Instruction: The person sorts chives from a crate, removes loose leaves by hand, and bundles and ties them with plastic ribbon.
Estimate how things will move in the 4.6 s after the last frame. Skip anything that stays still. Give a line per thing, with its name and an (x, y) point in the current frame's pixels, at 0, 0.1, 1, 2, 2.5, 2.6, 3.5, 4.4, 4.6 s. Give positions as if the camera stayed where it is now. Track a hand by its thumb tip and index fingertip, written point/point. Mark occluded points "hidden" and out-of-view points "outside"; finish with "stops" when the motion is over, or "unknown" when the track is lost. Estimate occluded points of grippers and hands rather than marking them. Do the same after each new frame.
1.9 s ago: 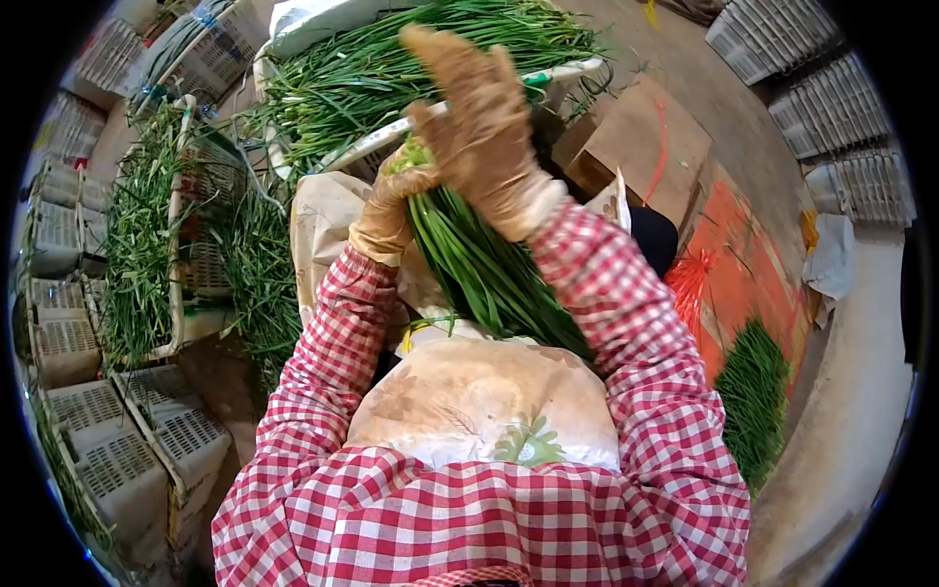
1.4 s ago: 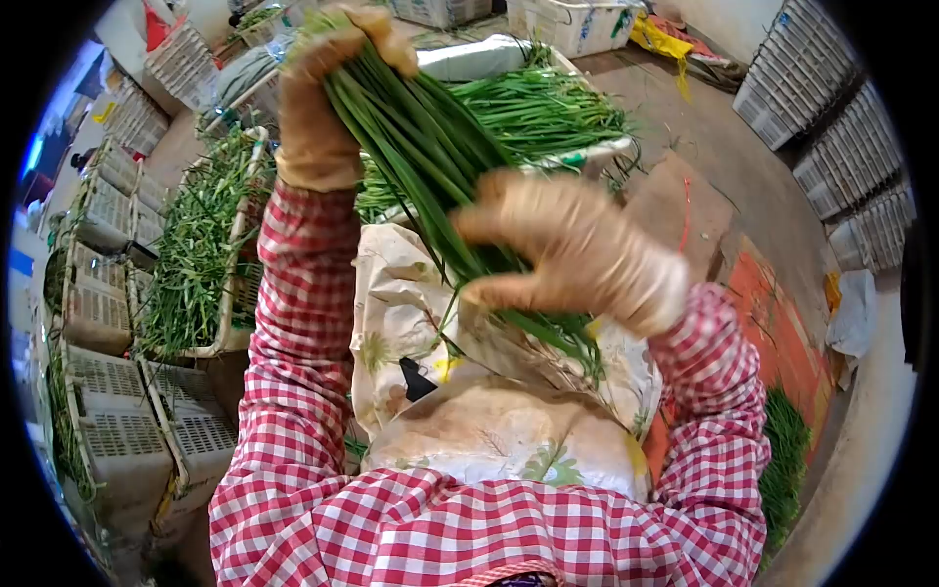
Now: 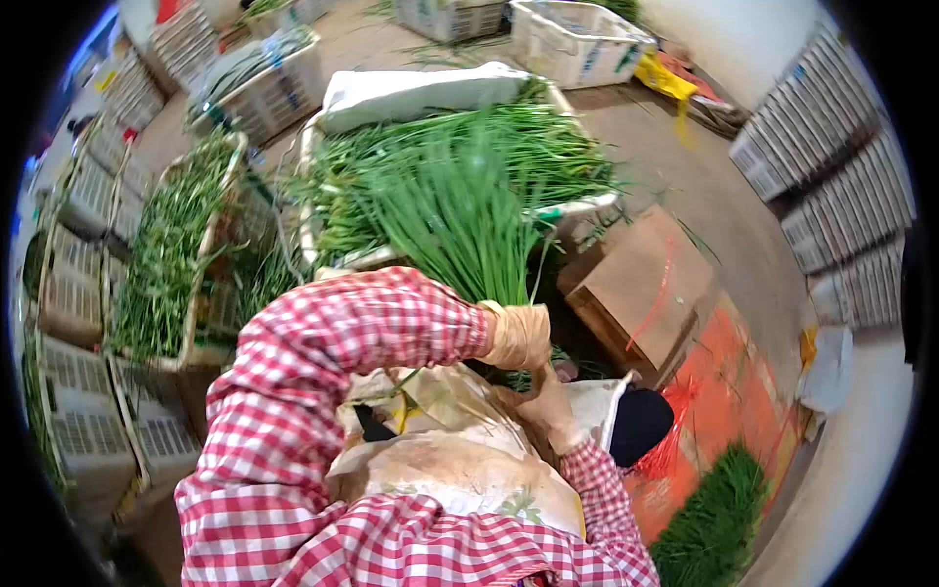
bunch of green chives: (469, 242) (485, 222) (711, 301) (674, 292) stops
bunch of green chives: hidden hidden hidden hidden hidden hidden (510, 162) (530, 165) (534, 163)
left hand: (522, 355)/(521, 348) (571, 334)/(574, 329) (631, 143)/(646, 149) (352, 213)/(346, 203) (505, 177)/(505, 144) (525, 191)/(524, 145) (529, 190)/(510, 140) (536, 192)/(520, 141) (541, 188)/(524, 149)
right hand: (503, 390)/(528, 349) (493, 367)/(525, 315) (715, 321)/(730, 299) (545, 219)/(549, 188) (528, 220)/(536, 207) (529, 218)/(536, 207) (531, 219)/(535, 198) (530, 217)/(533, 197) (546, 203)/(551, 185)

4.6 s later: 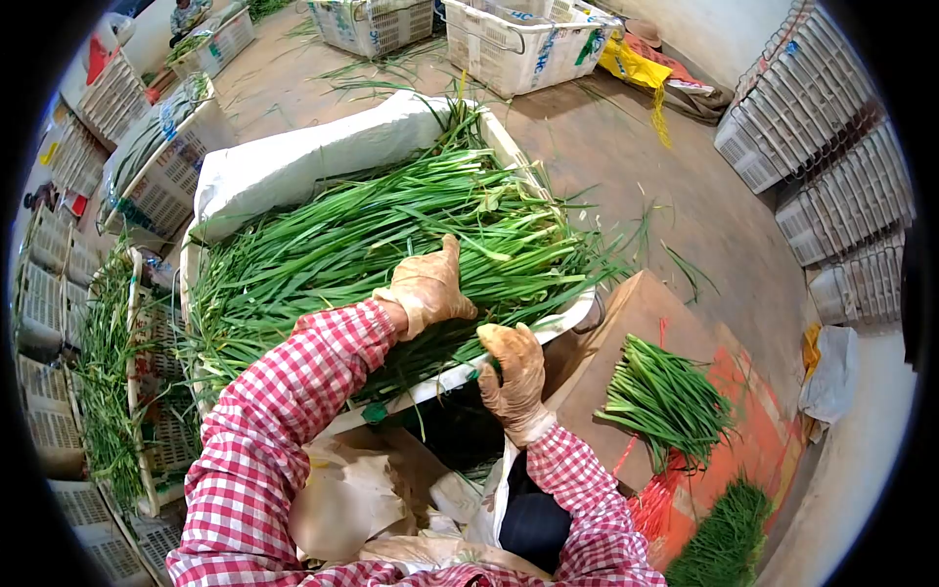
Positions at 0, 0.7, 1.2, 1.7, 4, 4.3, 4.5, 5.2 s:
bunch of green chives: (462, 271) (404, 200) (429, 223) (445, 244) hidden (195, 447) (439, 547) outside
left hand: (475, 316)/(447, 246) (404, 197)/(406, 198) (435, 251)/(433, 220) (455, 296)/(430, 228) unknown
right hand: (478, 363)/(484, 331) (615, 327)/(626, 291) (500, 231)/(493, 220) (517, 201)/(500, 192) unknown

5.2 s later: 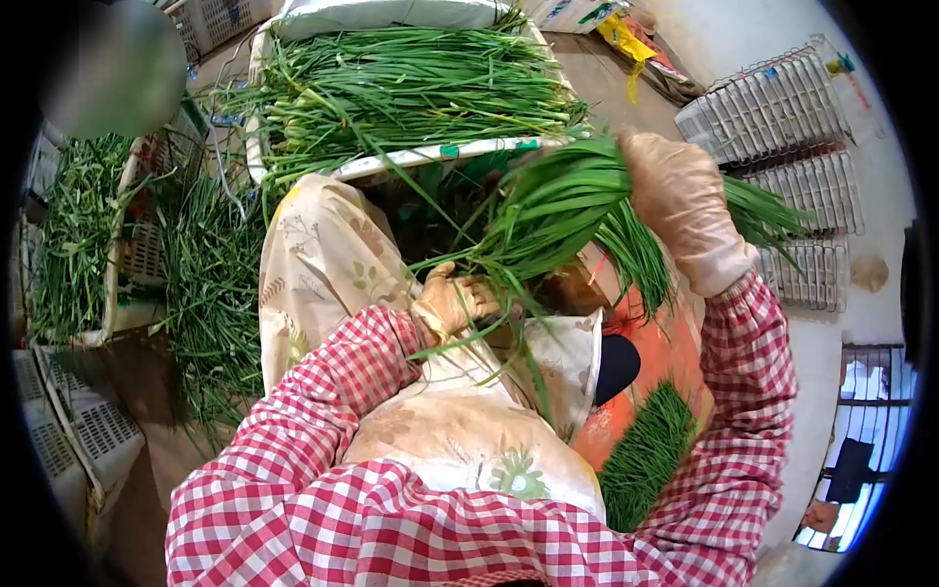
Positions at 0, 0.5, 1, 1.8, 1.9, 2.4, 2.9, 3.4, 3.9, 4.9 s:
bunch of green chives: (594, 191) (610, 223) (544, 171) (403, 317) (406, 319) (366, 309) (362, 321) (363, 319) (366, 319) (375, 322)
left hand: (454, 257)/(485, 267) (468, 218)/(559, 234) (515, 164)/(577, 159) (351, 363)/(360, 354) (349, 361)/(354, 356) (321, 337)/(344, 327) (286, 352)/(297, 328) (310, 339)/(330, 327) (306, 340)/(320, 319) (286, 350)/(317, 316)
right hand: (633, 178)/(631, 173) (677, 219)/(672, 209) (590, 383)/(580, 335) (551, 177)/(516, 170) (579, 162)/(555, 150) (447, 323)/(455, 263) (476, 252)/(484, 255) (463, 319)/(482, 253) (479, 279)/(466, 276) (497, 236)/(507, 238)

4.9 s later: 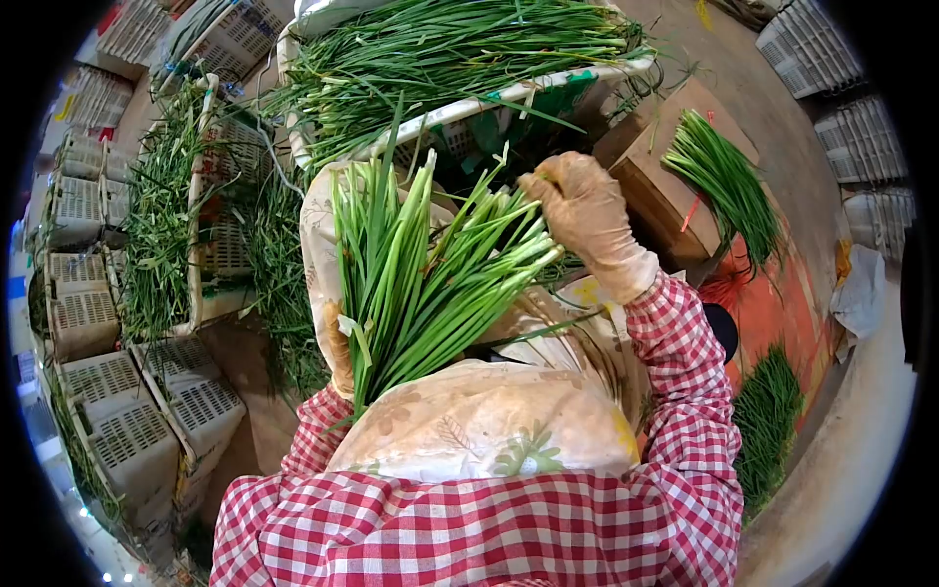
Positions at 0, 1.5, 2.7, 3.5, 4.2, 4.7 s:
bunch of green chives: (421, 286) (409, 289) (399, 290) stops
left hand: (329, 320)/(364, 285) (323, 328)/(352, 294) (308, 323)/(362, 285) (301, 352)/(355, 296) (309, 321)/(369, 287) (285, 304)/(356, 264)
right hand: (529, 180)/(546, 181) (511, 186)/(491, 214) (509, 260)/(507, 231) (641, 141)/(636, 143) (566, 246)/(560, 240) (461, 356)/(488, 364)

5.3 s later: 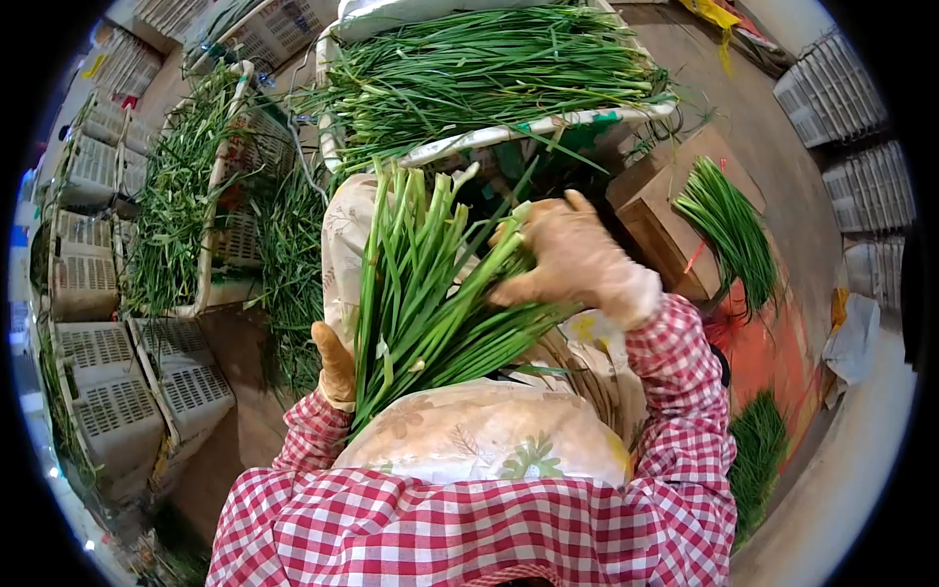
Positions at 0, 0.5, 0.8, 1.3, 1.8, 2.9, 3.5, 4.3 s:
left hand: (307, 330)/(389, 286) (311, 356)/(371, 301) (305, 359)/(370, 303) (313, 339)/(382, 300) (309, 356)/(377, 288) (319, 325)/(388, 294) (328, 320)/(390, 292) (331, 317)/(400, 288)
right hand: (499, 290)/(509, 237) (534, 214)/(540, 216) (593, 217)/(614, 200) (612, 191)/(640, 181) (548, 186)/(551, 185) (594, 195)/(575, 200) (563, 234)/(555, 229) (531, 267)/(535, 275)

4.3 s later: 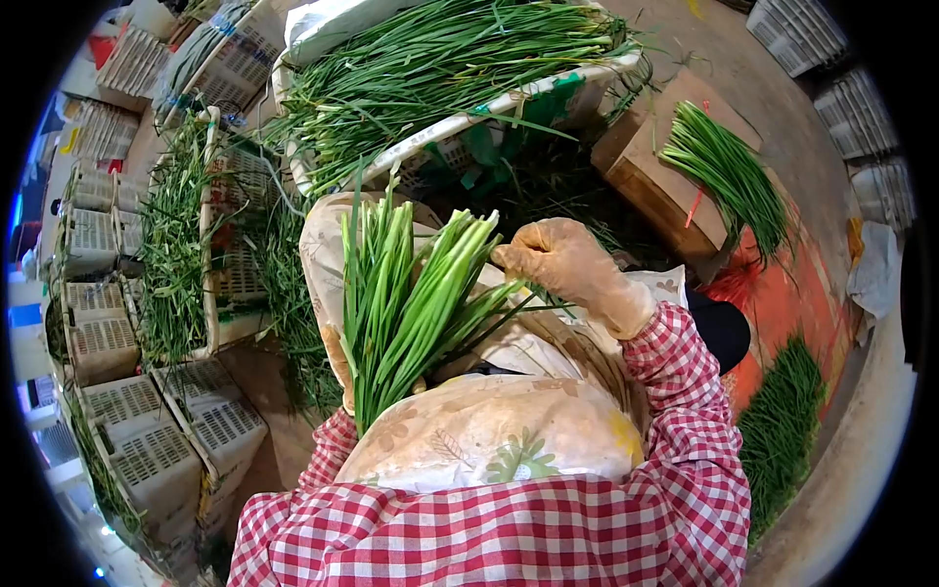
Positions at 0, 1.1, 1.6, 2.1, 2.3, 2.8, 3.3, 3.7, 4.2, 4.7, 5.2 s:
bunch of green chives: (408, 305) (410, 303) (410, 304) (405, 303) (402, 308) (408, 315) (418, 308) (428, 305) (436, 313) (422, 309) (407, 304)
left hand: (318, 338)/(380, 298) (312, 331)/(376, 288) (310, 333)/(377, 291) (309, 335)/(376, 293) (308, 341)/(371, 297) (304, 370)/(367, 321) (329, 374)/(366, 327) (335, 388)/(375, 335) (339, 382)/(388, 326) unknown
right hand: (498, 254)/(510, 260) (507, 246)/(510, 241) (562, 189)/(564, 185) (494, 242)/(501, 250) (598, 177)/(609, 167) (545, 241)/(541, 240) (575, 166)/(580, 130) (514, 180)/(517, 186) (498, 241)/(437, 225) (605, 82)/(565, 105) (700, 72)/(672, 67)

